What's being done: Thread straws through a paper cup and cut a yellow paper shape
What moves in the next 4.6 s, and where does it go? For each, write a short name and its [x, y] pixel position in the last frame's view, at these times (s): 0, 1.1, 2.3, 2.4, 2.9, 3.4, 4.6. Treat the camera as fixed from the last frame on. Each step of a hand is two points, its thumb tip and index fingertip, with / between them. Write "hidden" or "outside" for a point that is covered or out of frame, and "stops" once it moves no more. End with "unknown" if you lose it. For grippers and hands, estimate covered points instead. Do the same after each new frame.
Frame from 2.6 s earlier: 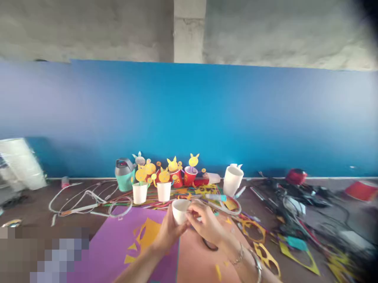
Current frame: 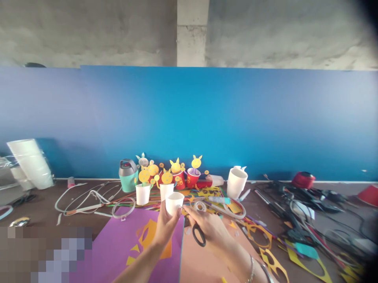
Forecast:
white paper cup: [174, 204] [173, 203] [177, 204] [177, 205] [178, 207] [178, 208] [179, 210]
black-handled scissors: [197, 226] [198, 225] [194, 226] [194, 227] [193, 230] [194, 230] [192, 234]
left hand: [180, 207]/[175, 200] [179, 207]/[168, 193] [173, 206]/[175, 201] [175, 207]/[177, 204] [177, 209]/[178, 211] [177, 209]/[179, 209] [180, 211]/[181, 216]
right hand: [194, 223]/[183, 209] [196, 215]/[192, 198] [188, 215]/[183, 213] [188, 216]/[184, 214] [189, 219]/[185, 215] [189, 219]/[186, 216] [195, 222]/[186, 215]

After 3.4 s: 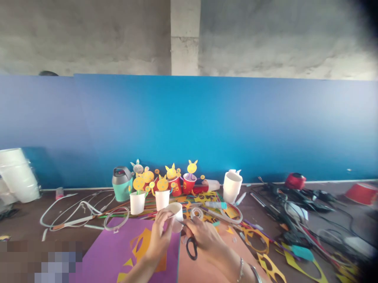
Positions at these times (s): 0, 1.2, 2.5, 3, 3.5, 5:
black-handled scissors: [191, 239] [189, 243] [198, 238] [191, 241] hidden [182, 239]
left hand: [173, 217]/[176, 217] [177, 219]/[178, 224] [176, 220]/[182, 218] stops
right hand: [186, 228]/[183, 224] [192, 230]/[183, 223] [186, 220]/[182, 241] [191, 229]/[187, 230] unknown

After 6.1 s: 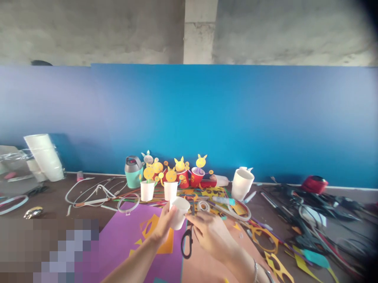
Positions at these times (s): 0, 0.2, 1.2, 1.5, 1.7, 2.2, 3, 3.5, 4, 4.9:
white paper cup: [179, 213] [180, 214] [173, 206] [176, 210] [178, 210] [178, 205] [175, 204] [181, 206] stops
black-handled scissors: [190, 232] [190, 236] [201, 242] [207, 246] stops
thin yellow straw: hidden hidden hidden hidden hidden [207, 188] [199, 216] [195, 220] stops
left hand: [177, 205]/[182, 203] [179, 204]/[182, 205] [166, 197]/[175, 198] [167, 195]/[179, 198] [173, 199]/[181, 200] [181, 204]/[177, 194] [183, 206]/[175, 196] [188, 212]/[180, 195] [186, 211]/[178, 196] [186, 210]/[178, 197]

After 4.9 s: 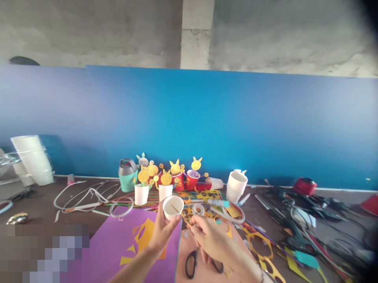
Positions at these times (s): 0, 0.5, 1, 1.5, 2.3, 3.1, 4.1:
white paper cup: [173, 208] [174, 209] [173, 208] [174, 208] [169, 207] [175, 209] [183, 216]
black-handled scissors: [199, 252] [199, 252] [199, 252] [199, 252] [199, 252] hidden [192, 233]
thin yellow straw: [189, 224] [190, 225] [196, 238] [198, 236] [194, 222] [222, 216] hidden
left hand: [180, 213]/[173, 200] [180, 215]/[173, 200] [177, 213]/[171, 200] [178, 213]/[171, 199] [177, 208]/[171, 199] [182, 215]/[173, 200] [190, 226]/[183, 207]
right hand: [191, 227]/[190, 233] [190, 227]/[190, 235] [186, 222]/[185, 227] [186, 223]/[185, 227] [203, 230]/[200, 231] unknown

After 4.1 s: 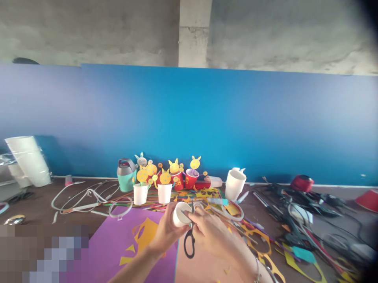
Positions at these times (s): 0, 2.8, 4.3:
white paper cup: [182, 215] [173, 206] [181, 220]
black-handled scissors: [191, 232] [198, 248] [198, 248]
thin yellow straw: hidden [220, 209] [199, 211]
left hand: [189, 225]/[182, 206] [177, 209]/[171, 197] [175, 209]/[186, 208]
right hand: [198, 226]/[186, 218] [229, 218]/[224, 217] [212, 211]/[209, 213]

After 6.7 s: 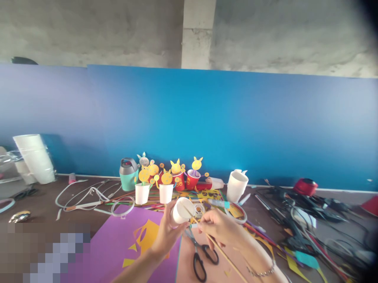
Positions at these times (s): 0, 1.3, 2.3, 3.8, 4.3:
white paper cup: [183, 211] [187, 215] [209, 256] [195, 225] [195, 225]
thin yellow straw: [211, 240] [199, 227] [222, 203] [200, 201] [201, 199]
left hand: [188, 221]/[179, 203] [189, 224]/[183, 207] [208, 273]/[205, 237] [193, 238]/[190, 213] [192, 237]/[188, 212]
right hand: [201, 226]/[204, 236] [197, 227]/[207, 243] [225, 183]/[226, 194] [204, 217]/[206, 223] [202, 215]/[202, 219]

